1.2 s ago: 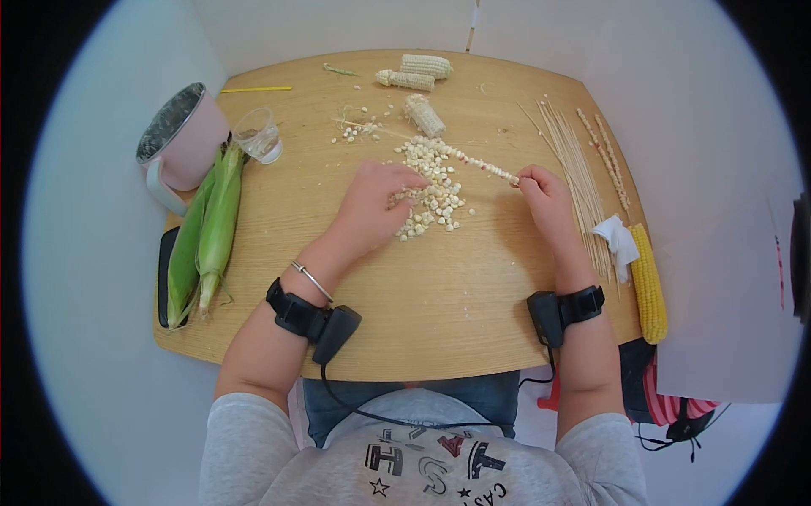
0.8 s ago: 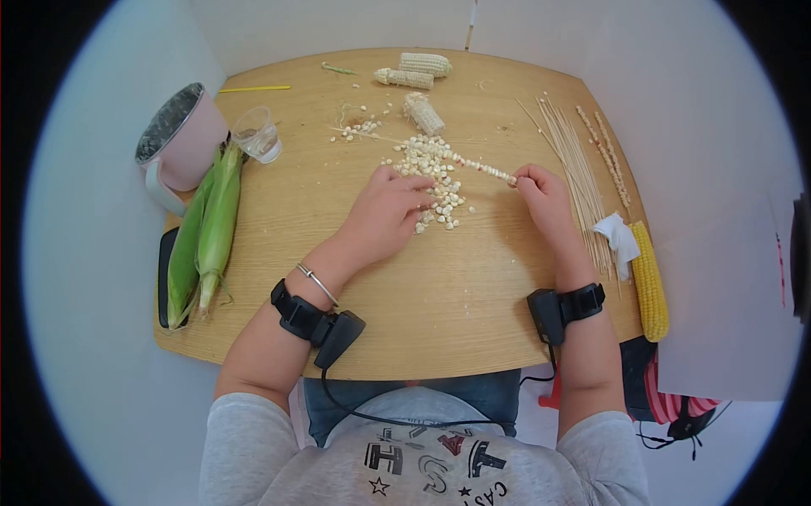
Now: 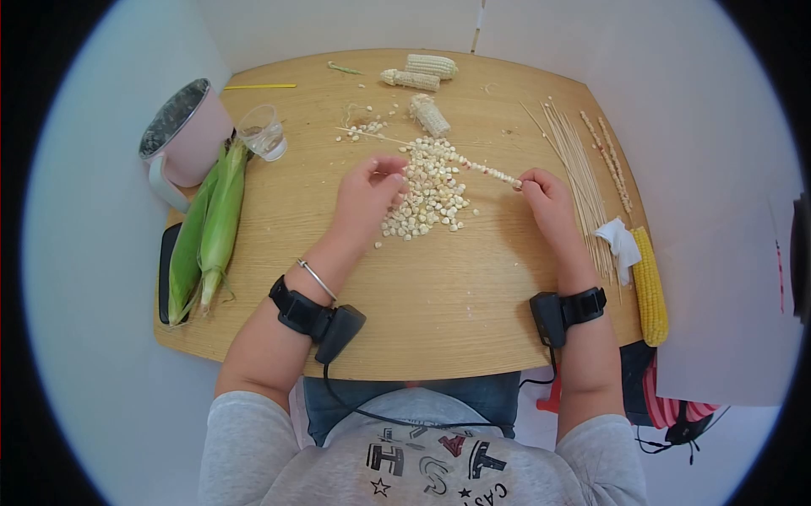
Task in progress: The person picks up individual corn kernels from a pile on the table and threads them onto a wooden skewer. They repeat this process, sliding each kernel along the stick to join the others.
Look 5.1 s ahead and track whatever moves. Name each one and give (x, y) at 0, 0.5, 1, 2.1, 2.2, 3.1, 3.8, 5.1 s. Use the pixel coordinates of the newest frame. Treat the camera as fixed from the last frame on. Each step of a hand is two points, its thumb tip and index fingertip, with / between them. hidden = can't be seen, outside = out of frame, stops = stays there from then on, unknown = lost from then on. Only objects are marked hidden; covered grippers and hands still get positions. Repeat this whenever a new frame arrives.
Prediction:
wooden skewer threaded with corn kernels: (435, 149) (438, 148) (444, 149) (439, 161) (440, 164) hidden (441, 166) (445, 160)
single white corn kernel: hidden (387, 167) (355, 157) (342, 155) (341, 155) (345, 154) (349, 153) (356, 144)
left hand: (402, 181)/(407, 169) (378, 168)/(381, 157) (353, 158)/(355, 149) (338, 157)/(342, 152) (337, 156)/(340, 151) (340, 157)/(341, 150) (345, 155)/(345, 150) (351, 147)/(355, 140)

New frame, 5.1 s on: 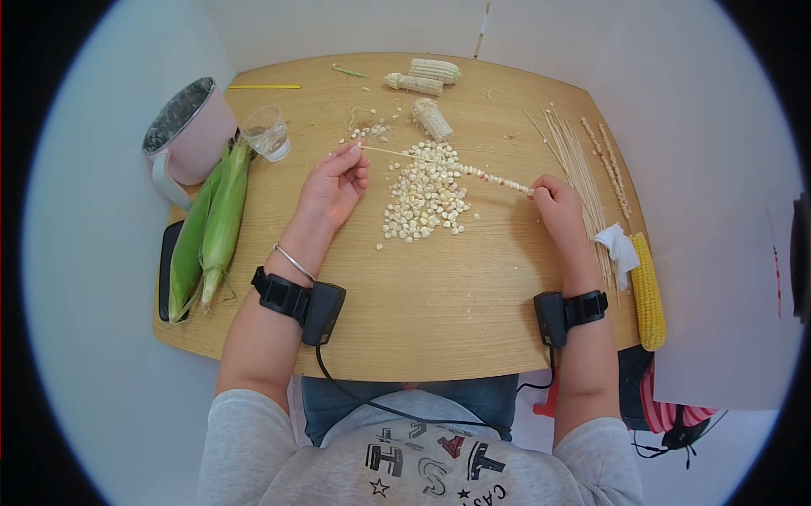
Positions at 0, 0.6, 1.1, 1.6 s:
wooden skewer threaded with corn kernels: (447, 164) (447, 164) (429, 170) (424, 176)
single white corn kernel: (360, 147) (361, 146) (387, 157) (406, 170)
left hand: (354, 149)/(359, 143) (357, 150)/(362, 144) (383, 161)/(386, 159) (402, 174)/(406, 172)
right hand: (539, 191)/(536, 195) (538, 192)/(535, 195) (519, 196)/(516, 198) (518, 197)/(513, 200)

